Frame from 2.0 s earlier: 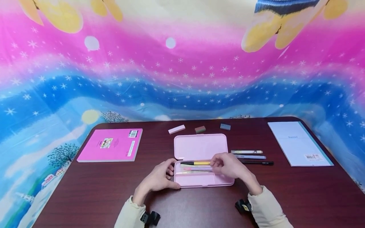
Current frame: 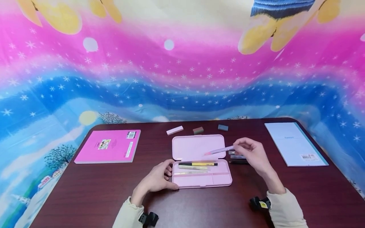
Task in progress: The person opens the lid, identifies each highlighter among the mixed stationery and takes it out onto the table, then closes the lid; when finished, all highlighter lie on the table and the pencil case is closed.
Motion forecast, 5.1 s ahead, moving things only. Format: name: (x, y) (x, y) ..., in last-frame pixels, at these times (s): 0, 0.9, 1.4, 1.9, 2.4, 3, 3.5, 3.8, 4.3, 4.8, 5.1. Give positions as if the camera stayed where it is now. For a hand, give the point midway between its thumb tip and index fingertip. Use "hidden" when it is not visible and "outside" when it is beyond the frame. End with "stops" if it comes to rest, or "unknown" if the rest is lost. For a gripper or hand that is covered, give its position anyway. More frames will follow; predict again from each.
pink highlighter: (220, 151) (249, 156) (249, 161) (252, 164) stops
right hand: (232, 145) (262, 151) (263, 156) (265, 163) (264, 166) (264, 164) (238, 150) (219, 153) (200, 164) (200, 171) (202, 172)

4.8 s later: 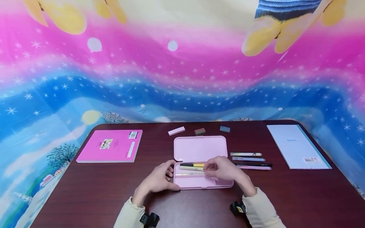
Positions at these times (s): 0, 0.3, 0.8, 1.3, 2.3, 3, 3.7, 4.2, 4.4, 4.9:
pale yellow highlighter: (192, 175) (192, 175) (192, 174) (193, 172) (196, 167) (208, 151) (244, 155) (253, 168) (254, 169) (255, 171)
right hand: (202, 172) (203, 173) (204, 175) (204, 174) (202, 163) (221, 149) (258, 154) (267, 165) (267, 167) (268, 173)

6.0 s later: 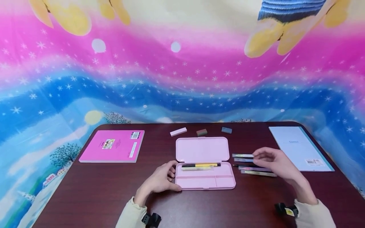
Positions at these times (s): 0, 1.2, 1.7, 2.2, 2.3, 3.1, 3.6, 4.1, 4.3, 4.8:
pale yellow highlighter: (196, 169) (196, 169) (195, 171) (193, 175) (193, 174) (194, 171) (198, 159) (206, 147) (215, 148) (242, 159)
right hand: (250, 158) (208, 167) (206, 173) (206, 174) (205, 174) (204, 167) (209, 155) (221, 145) (231, 146) (257, 158)

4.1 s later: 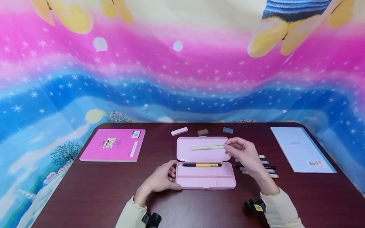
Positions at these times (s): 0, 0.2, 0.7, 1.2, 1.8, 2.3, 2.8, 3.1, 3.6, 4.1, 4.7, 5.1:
pale yellow highlighter: (208, 148) (216, 149) (241, 161) (256, 176) (259, 175) (256, 171) (256, 172) (258, 175) stops
right hand: (222, 145) (233, 147) (259, 159) (274, 170) (274, 176) (271, 175) (272, 173) (268, 161) (245, 152) (219, 160) (216, 167) (213, 170)

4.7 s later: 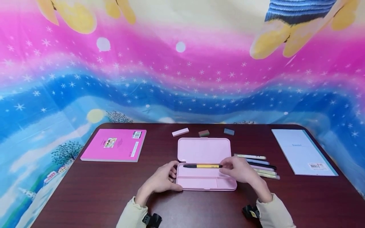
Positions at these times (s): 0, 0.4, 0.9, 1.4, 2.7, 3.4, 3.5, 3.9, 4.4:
yellow and black pen: (203, 166) (200, 168) (199, 171) (200, 171) (220, 153) (250, 159) (253, 161) (262, 173) (262, 177)
right hand: (217, 169) (214, 171) (214, 172) (215, 172) (238, 151) (268, 158) (272, 160) (281, 169) (279, 175)

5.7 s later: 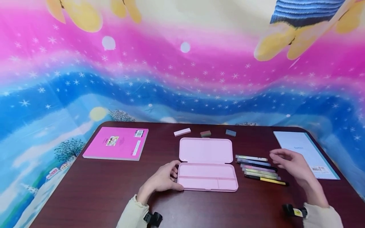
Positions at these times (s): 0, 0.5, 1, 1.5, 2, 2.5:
left hand: (180, 175) (180, 175) (180, 175) (179, 175) (180, 167) unknown
right hand: (266, 154) (234, 147) (228, 145) (233, 157) (230, 170) unknown

